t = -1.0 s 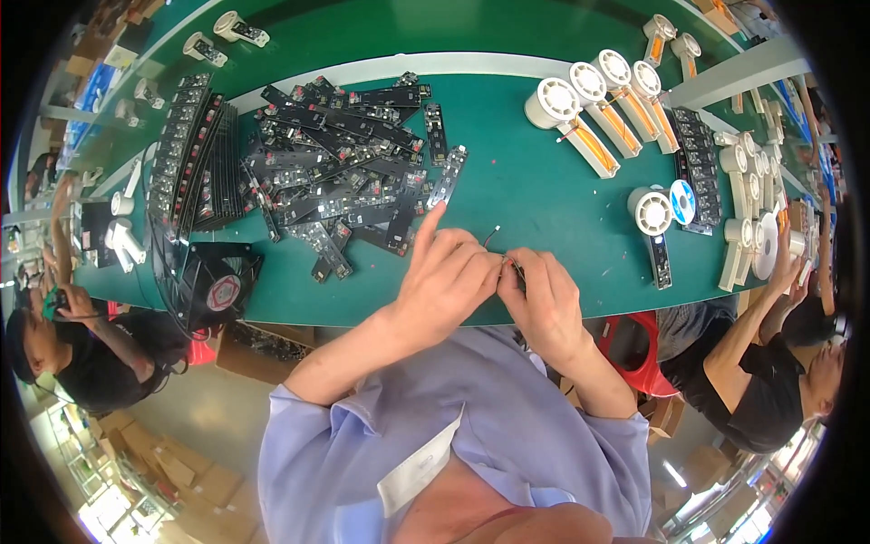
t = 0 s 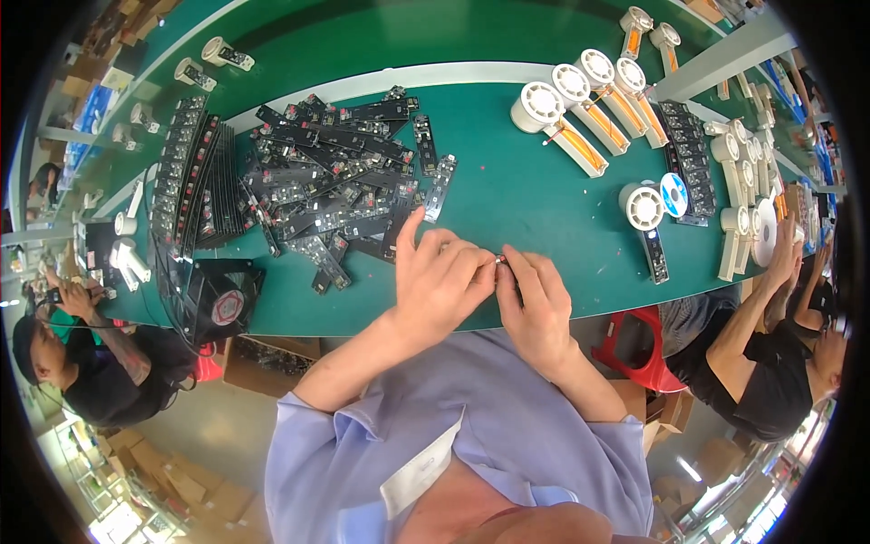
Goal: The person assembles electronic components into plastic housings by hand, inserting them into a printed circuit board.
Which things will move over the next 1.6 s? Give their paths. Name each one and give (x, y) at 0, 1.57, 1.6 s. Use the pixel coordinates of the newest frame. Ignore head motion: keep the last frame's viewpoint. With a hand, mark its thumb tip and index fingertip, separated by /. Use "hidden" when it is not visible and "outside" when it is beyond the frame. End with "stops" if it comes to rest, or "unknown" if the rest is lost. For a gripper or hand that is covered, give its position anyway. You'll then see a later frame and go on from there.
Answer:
small black circuit board with LED: (511, 273) (492, 276) (490, 274)
test power lead with white connector: (492, 261) (467, 283) (466, 282)
left hand: (484, 263)/(483, 261) (468, 283)/(479, 268) (468, 282)/(480, 267)
right hand: (503, 268)/(506, 246) (505, 290)/(499, 268) (506, 289)/(498, 266)

